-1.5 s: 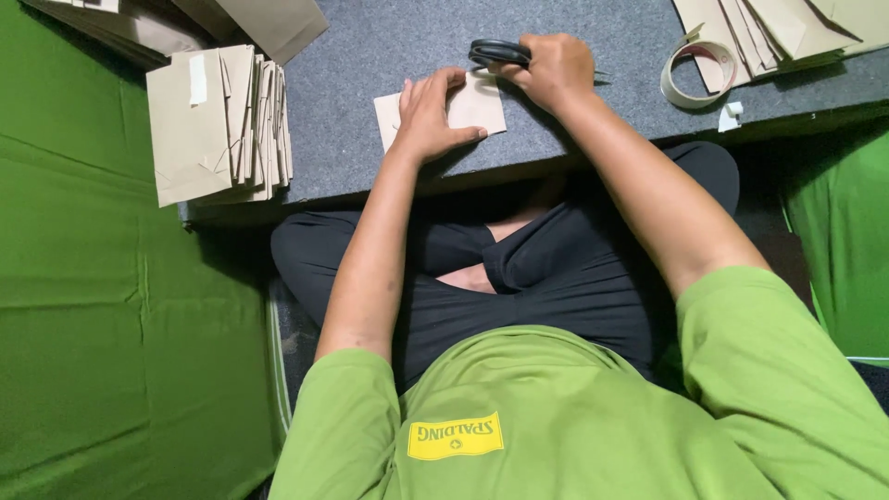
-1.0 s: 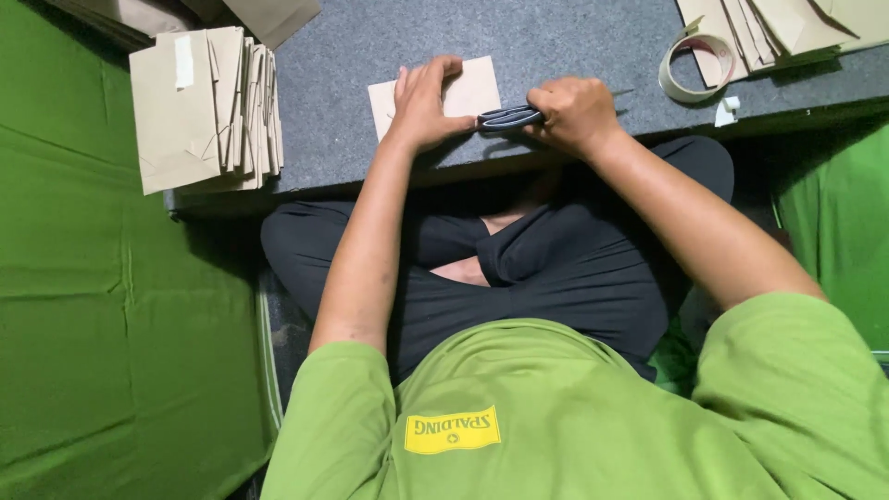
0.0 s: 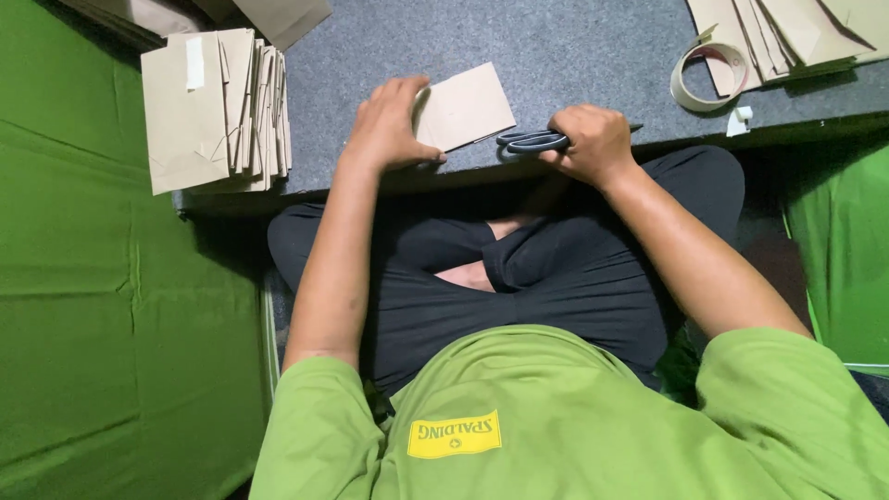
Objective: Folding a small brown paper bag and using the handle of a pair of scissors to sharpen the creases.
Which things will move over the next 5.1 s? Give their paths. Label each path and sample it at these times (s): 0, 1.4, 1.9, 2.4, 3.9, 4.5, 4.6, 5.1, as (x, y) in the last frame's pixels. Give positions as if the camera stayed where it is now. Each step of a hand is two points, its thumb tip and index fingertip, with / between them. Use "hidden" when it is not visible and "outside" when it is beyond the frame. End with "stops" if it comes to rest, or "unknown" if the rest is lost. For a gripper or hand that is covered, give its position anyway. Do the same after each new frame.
black and grey scissors: (564, 137) (563, 135) (565, 135) (565, 135) (565, 133) (564, 133) (566, 131) (594, 82)
small folded brown paper bag: (453, 114) (189, 113) (208, 89) (203, 90) (195, 83) (210, 83) (211, 88) (195, 102)
left hand: (440, 162)/(423, 78) (230, 128)/(183, 124) (258, 104)/(187, 85) (261, 94)/(170, 77) (242, 56)/(147, 38) (255, 59)/(165, 25) (259, 62)/(177, 28) (398, 88)/(368, 49)
right hand: (535, 138)/(562, 131) (530, 142)/(560, 130) (529, 142)/(563, 128) (529, 143)/(561, 128) (531, 139)/(561, 126) (526, 141)/(562, 124) (527, 138)/(562, 125) (591, 92)/(593, 46)

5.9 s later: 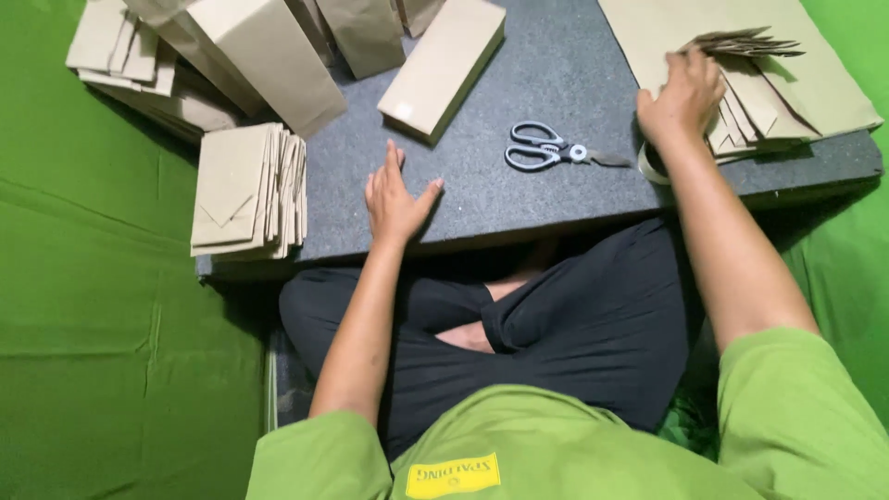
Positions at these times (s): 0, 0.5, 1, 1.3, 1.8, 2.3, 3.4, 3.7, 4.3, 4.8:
tall brown paper bag: (444, 67) (434, 80) (444, 60) (448, 106) (449, 118) (432, 116) (452, 146) (450, 152) (443, 109) (469, 187)
left hand: (437, 183)/(386, 145) (433, 191)/(397, 159) (433, 191)/(390, 156) (446, 190)/(392, 149) (440, 185)/(423, 158) (420, 154)/(403, 127) (400, 98)/(423, 111) (401, 101)/(381, 100) (421, 120)/(415, 89) (429, 140)/(423, 130)
right hand: (649, 93)/(670, 58) (455, 88)/(448, 81) (494, 14)/(495, 24) (478, 70)/(469, 69) (502, 162)/(479, 124) (478, 142)/(478, 124) (472, 92)/(468, 94) (478, 85)/(476, 43) (469, 111)/(466, 79) (480, 119)/(483, 113)

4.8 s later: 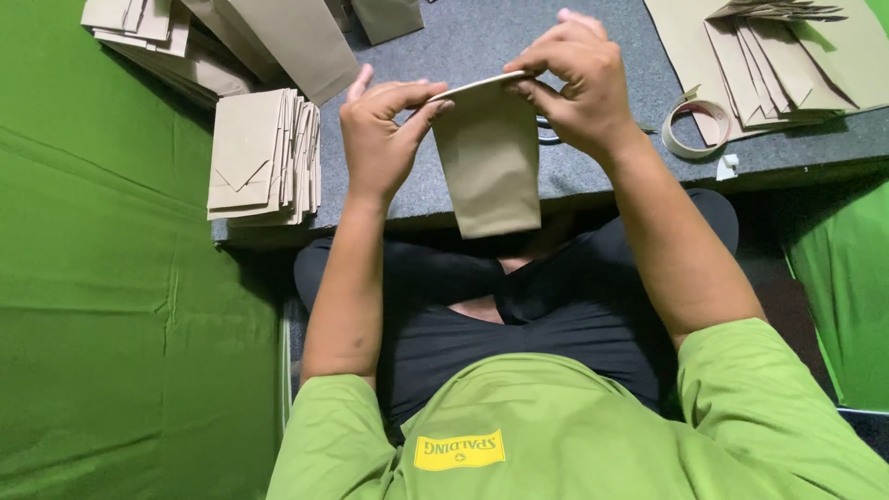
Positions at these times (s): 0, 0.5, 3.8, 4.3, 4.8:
tall brown paper bag: (489, 156) (510, 194) hidden hidden hidden
bunch of half-folded paper bags: (772, 61) (772, 61) (772, 61) (687, 41) (584, 17)
left hand: (449, 102)/(444, 91) (446, 111)/(447, 114) (372, 117)/(404, 99) (387, 125)/(406, 108) (395, 132)/(408, 115)

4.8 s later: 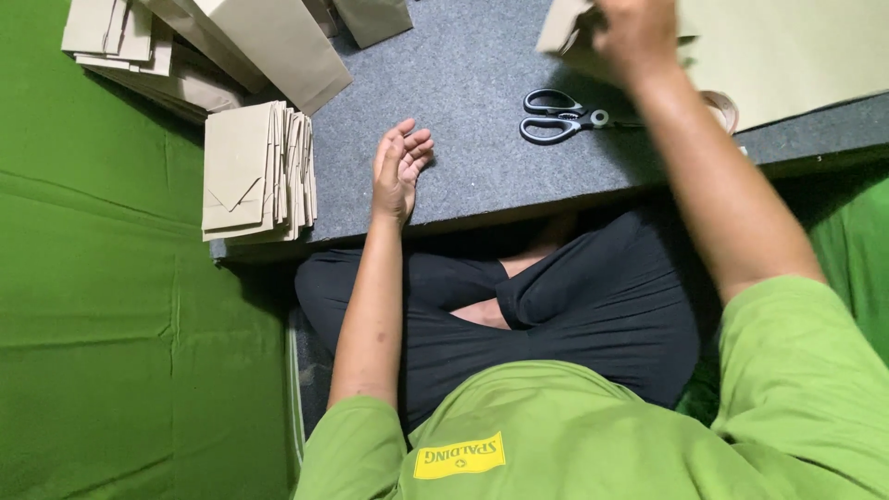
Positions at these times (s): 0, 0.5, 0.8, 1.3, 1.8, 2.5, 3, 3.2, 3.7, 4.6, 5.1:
bunch of half-folded paper bags: (590, 31) (448, 106) (453, 131) (435, 144) (457, 130) (705, 58) (696, 66) stops
small folded brown paper bag: hidden hidden hidden hidden hidden hidden hidden (538, 113) (448, 186) (473, 164) (479, 142)
left hand: (399, 141)/(411, 123) (432, 153)/(415, 134) (402, 151)/(401, 139) (393, 136)/(403, 127) (400, 139)/(416, 125) (389, 130)/(420, 126) (396, 134)/(422, 131) (399, 135)/(420, 122) (434, 149)/(440, 131) (509, 178)/(486, 142) (505, 163)/(501, 130)
right hand: (583, 14)/(560, 3) (435, 109)/(426, 64) (475, 100)/(483, 62) (462, 122)/(462, 102) (486, 117)/(480, 88) (768, 30)/(806, 16) unknown

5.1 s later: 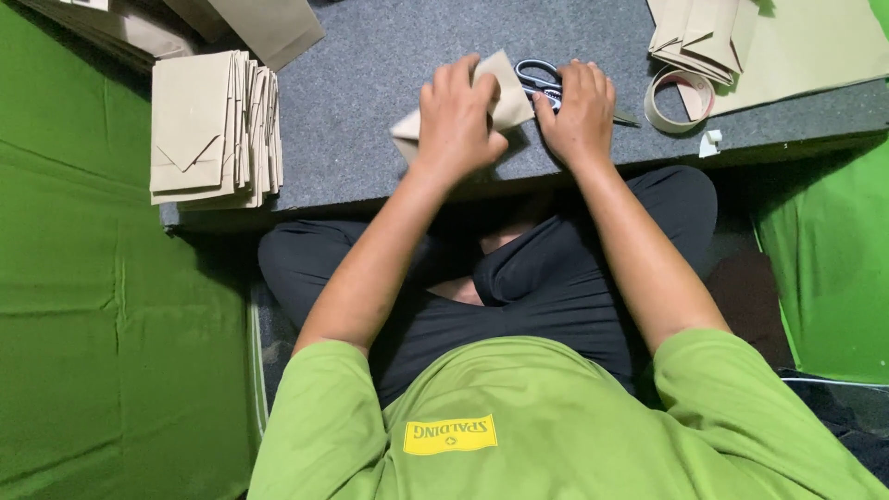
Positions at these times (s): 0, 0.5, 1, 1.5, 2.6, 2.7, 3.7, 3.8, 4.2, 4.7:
black and grey scissors: (567, 99) (563, 99) (537, 98) (540, 96) (532, 96) (533, 100) (539, 85) (538, 80) (536, 93) (532, 84)
small folded brown paper bag: (461, 111) (431, 128) stops
left hand: (488, 136)/(485, 99) (479, 136)/(464, 91) (468, 131)/(466, 92) (467, 131)/(465, 91) (466, 135)/(462, 91) (465, 135)/(463, 90) (482, 135)/(468, 92) (483, 139)/(467, 90) (483, 141)/(469, 95) (481, 139)/(460, 88)
right hand: (539, 94)/(562, 72) (517, 102)/(563, 64) (491, 97)/(528, 35) (494, 101)/(521, 41) (485, 105)/(507, 43) (486, 113)/(506, 50) (490, 103)/(509, 38) (489, 97)/(508, 34) (496, 108)/(499, 58) (484, 98)/(507, 34)

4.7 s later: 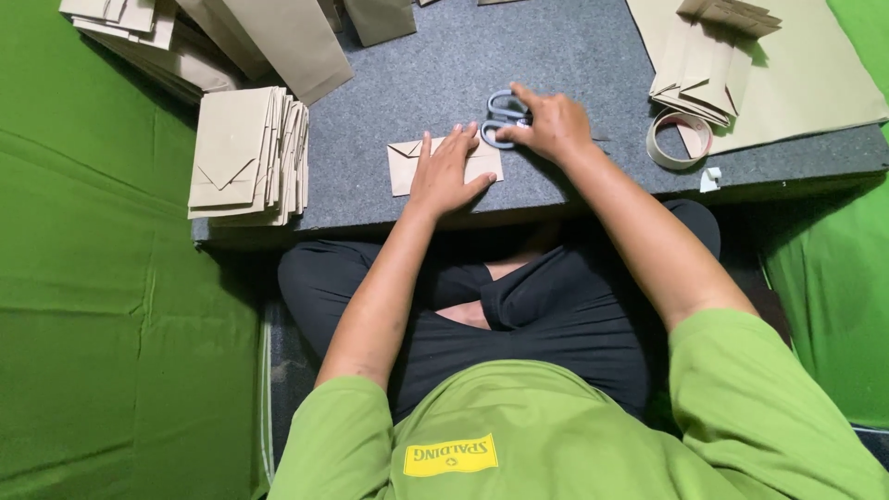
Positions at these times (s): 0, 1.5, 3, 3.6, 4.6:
black and grey scissors: (539, 128) (532, 152) (541, 166) (536, 132) (549, 172)
right hand: (494, 138)/(516, 82) (491, 153)/(517, 101) (500, 165)/(528, 115) (495, 127)/(529, 83) (511, 166)/(542, 118)

